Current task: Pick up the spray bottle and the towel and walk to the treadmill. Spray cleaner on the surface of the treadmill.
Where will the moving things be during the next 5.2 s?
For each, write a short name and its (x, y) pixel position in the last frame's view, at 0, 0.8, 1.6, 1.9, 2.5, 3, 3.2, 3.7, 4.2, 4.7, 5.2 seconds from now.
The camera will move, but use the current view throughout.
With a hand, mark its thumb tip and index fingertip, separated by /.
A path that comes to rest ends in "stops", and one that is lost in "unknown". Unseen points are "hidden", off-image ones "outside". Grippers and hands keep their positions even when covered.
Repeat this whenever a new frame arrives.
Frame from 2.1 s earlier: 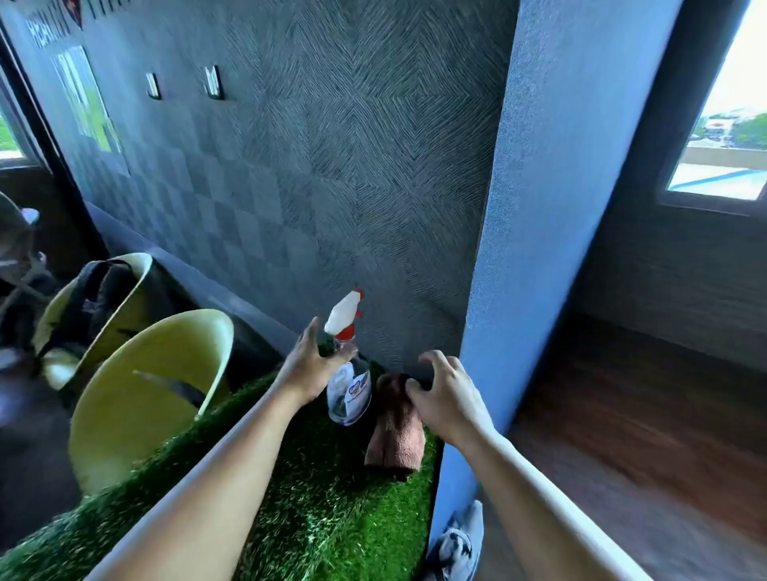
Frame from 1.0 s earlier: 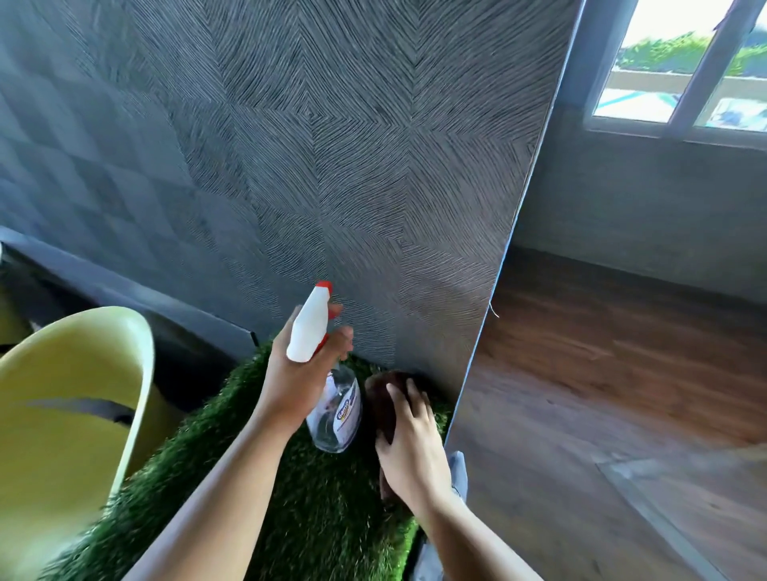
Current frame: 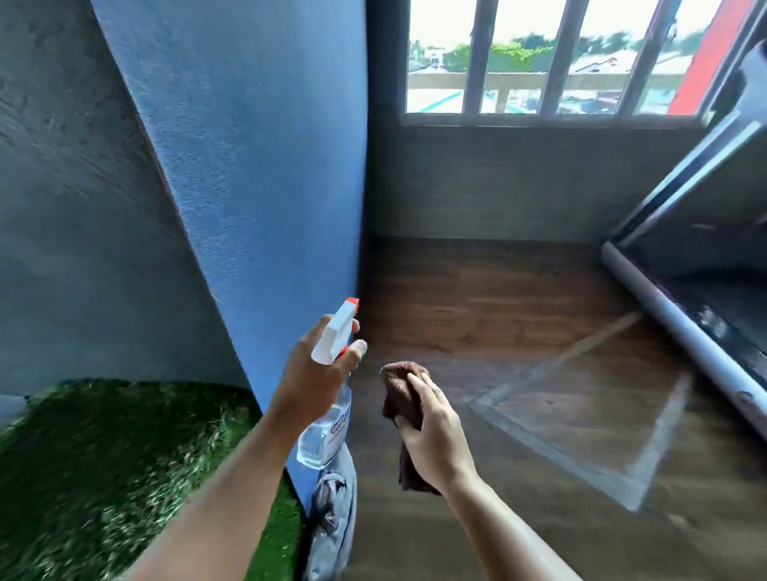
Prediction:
clear spray bottle with white and red trigger: (328, 407) (592, 371) (695, 278) outside outside outside outside outside outside (752, 314) (730, 308)
brown folded towel: (406, 419) (699, 393) outside outside outside outside outside outside outside outside outside
left hand: (363, 344)/(359, 315) (640, 330)/(638, 319) (748, 255)/(751, 246) outside outside outside outside outside outside outside (763, 295)/(760, 295)
right hand: (400, 421)/(408, 374) (689, 384)/(712, 354) outside outside outside outside outside outside outside outside outside

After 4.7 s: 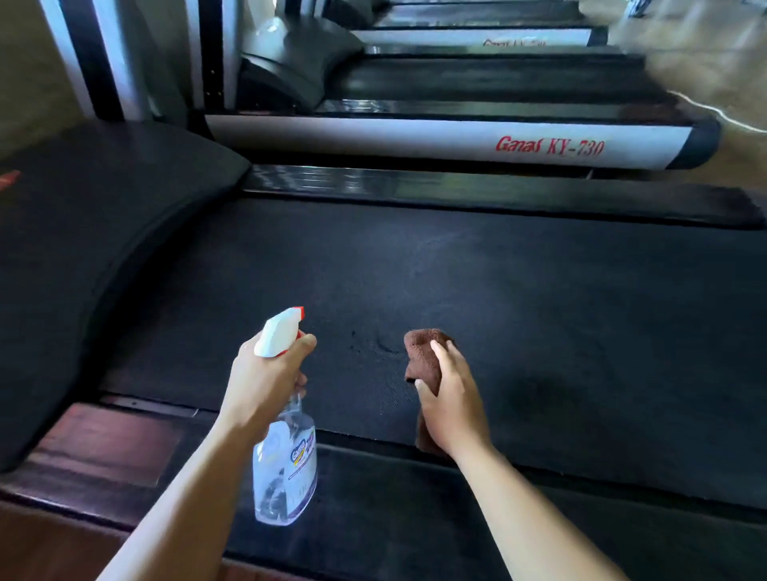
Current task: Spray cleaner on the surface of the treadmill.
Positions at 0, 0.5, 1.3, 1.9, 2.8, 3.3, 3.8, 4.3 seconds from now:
clear spray bottle with white and red trigger: (285, 434) (233, 439) (249, 442) (347, 444) (467, 428) (441, 442) (344, 418) (207, 414)
brown folded towel: (427, 386) (382, 404) (425, 400) (525, 418) (606, 445) (605, 447) (566, 432) (405, 406)
left hand: (311, 336)/(306, 344) (238, 360)/(234, 365) (267, 369)/(261, 372) (409, 387)/(410, 381) (556, 394)/(557, 370) (528, 406)/(539, 388) (388, 368)/(381, 353) (203, 357)/(199, 356)
right hand: (421, 381)/(435, 339) (376, 407)/(386, 368) (422, 400)/(431, 361) (524, 415)/(542, 379) (605, 441)/(631, 412) (606, 443)/(632, 414) (564, 429)/(587, 400) (402, 399)/(419, 360)

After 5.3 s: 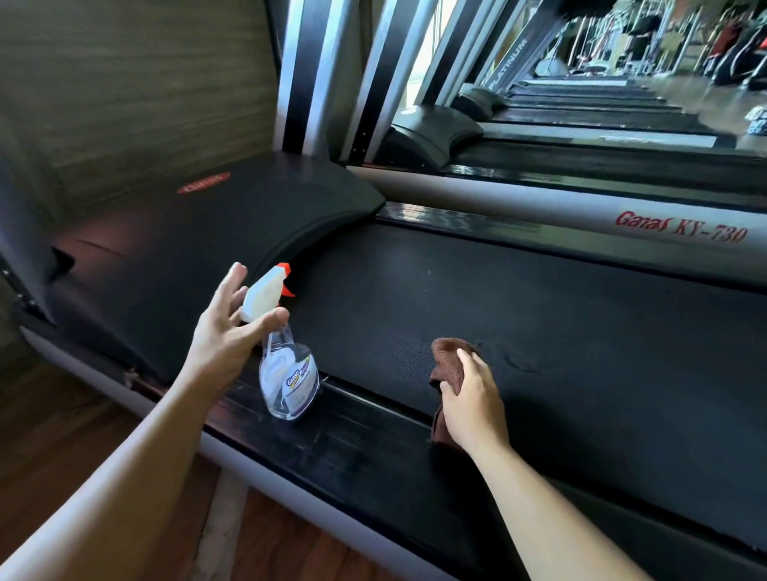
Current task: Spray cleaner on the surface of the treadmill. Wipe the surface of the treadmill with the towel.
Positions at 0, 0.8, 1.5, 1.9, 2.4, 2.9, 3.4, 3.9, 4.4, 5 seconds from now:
brown folded towel: (449, 387) (465, 424) (464, 413) (430, 373) (396, 339) (374, 312) (454, 322) (400, 287) (380, 317) (396, 344)
left hand: (291, 313)/(256, 273) (460, 342)/(443, 304) (476, 416)/(472, 376) (440, 364)/(434, 329) (411, 340)/(399, 314) (389, 310)/(379, 291) (458, 327)/(463, 311) (409, 287)/(408, 272) (387, 319)/(383, 301) (399, 347)/(400, 329)
right hand: (445, 382)/(461, 349) (497, 404)/(499, 389) (561, 418)/(558, 414) (537, 399)/(538, 393) (487, 355)/(494, 345) (478, 344)/(494, 327) stops

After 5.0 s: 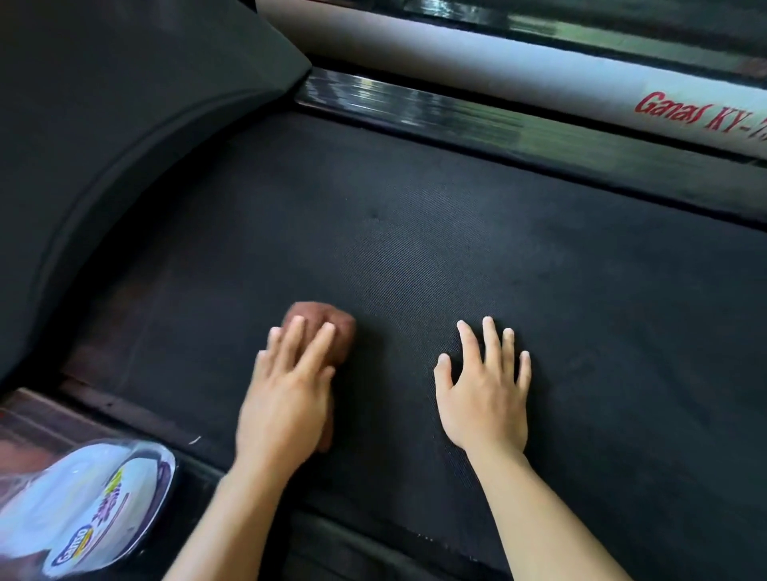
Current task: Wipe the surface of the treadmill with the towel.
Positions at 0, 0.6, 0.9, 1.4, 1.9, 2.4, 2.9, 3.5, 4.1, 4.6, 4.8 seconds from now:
brown folded towel: (315, 362) (353, 379) (302, 304) (256, 343) (303, 359) (162, 296) (323, 314) (319, 352) (369, 363) (343, 376) (398, 357)
left hand: (320, 370)/(323, 333) (356, 393)/(361, 355) (317, 303)/(312, 266) (274, 348)/(261, 308) (314, 367)/(310, 318) (192, 297)/(147, 267) (331, 321)/(331, 279) (325, 368)/(327, 326) (385, 378)/(381, 328) (356, 390)/(351, 344) (410, 378)/(410, 330)
right hand: (447, 359)/(468, 327) (448, 360)/(468, 328) (448, 359)/(468, 328) (444, 364)/(465, 328) (393, 353)/(404, 316) (380, 351)/(389, 319) (382, 347)/(400, 308) (383, 356)/(400, 308) (489, 447)/(509, 406) (516, 466)/(542, 422) (522, 465)/(547, 421)

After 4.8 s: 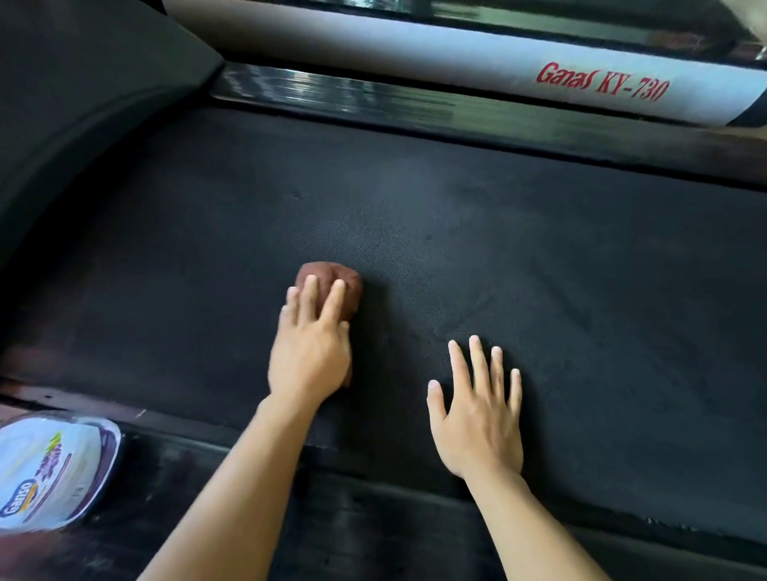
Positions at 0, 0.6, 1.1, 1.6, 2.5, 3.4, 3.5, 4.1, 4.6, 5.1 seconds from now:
brown folded towel: (326, 314) (285, 296) (363, 345) (377, 247) (390, 339) (359, 369) (317, 366) (467, 382) (395, 336) (458, 397)
left hand: (339, 330)/(334, 288) (298, 303)/(289, 266) (363, 362)/(368, 323) (387, 256)/(387, 223) (395, 354)/(398, 313) (364, 384)/(366, 339) (326, 379)/(326, 335) (478, 396)/(479, 346) (414, 346)/(400, 303) (467, 413)/(466, 364)
right hand: (438, 384)/(459, 348) (440, 383)/(460, 346) (440, 384)/(460, 347) (441, 383)/(460, 345) (440, 385)/(459, 345) (440, 383)/(460, 345) (440, 383)/(460, 346) (521, 398)/(538, 363) (559, 398)/(577, 366) (566, 398)/(577, 366)

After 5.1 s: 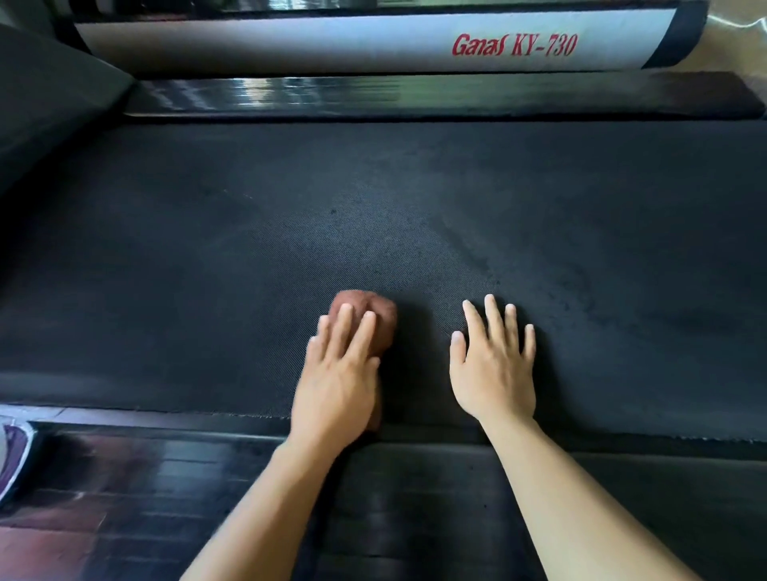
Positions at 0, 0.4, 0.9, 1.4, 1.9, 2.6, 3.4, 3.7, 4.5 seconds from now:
brown folded towel: (358, 350) (361, 295) (300, 305) (457, 270) (327, 265) (421, 303) (433, 333) (348, 291) (359, 309)
left hand: (367, 362)/(364, 318) (375, 304)/(365, 267) (314, 312)/(301, 274) (466, 281)/(464, 242) (338, 268)/(326, 237) (428, 315)/(430, 273) (441, 347)/(439, 308) (361, 299)/(350, 262) (371, 316)/(360, 277)
right hand: (461, 335)/(473, 305) (460, 337)/(472, 305) (465, 334)/(479, 306) (521, 327)/(533, 301) stops

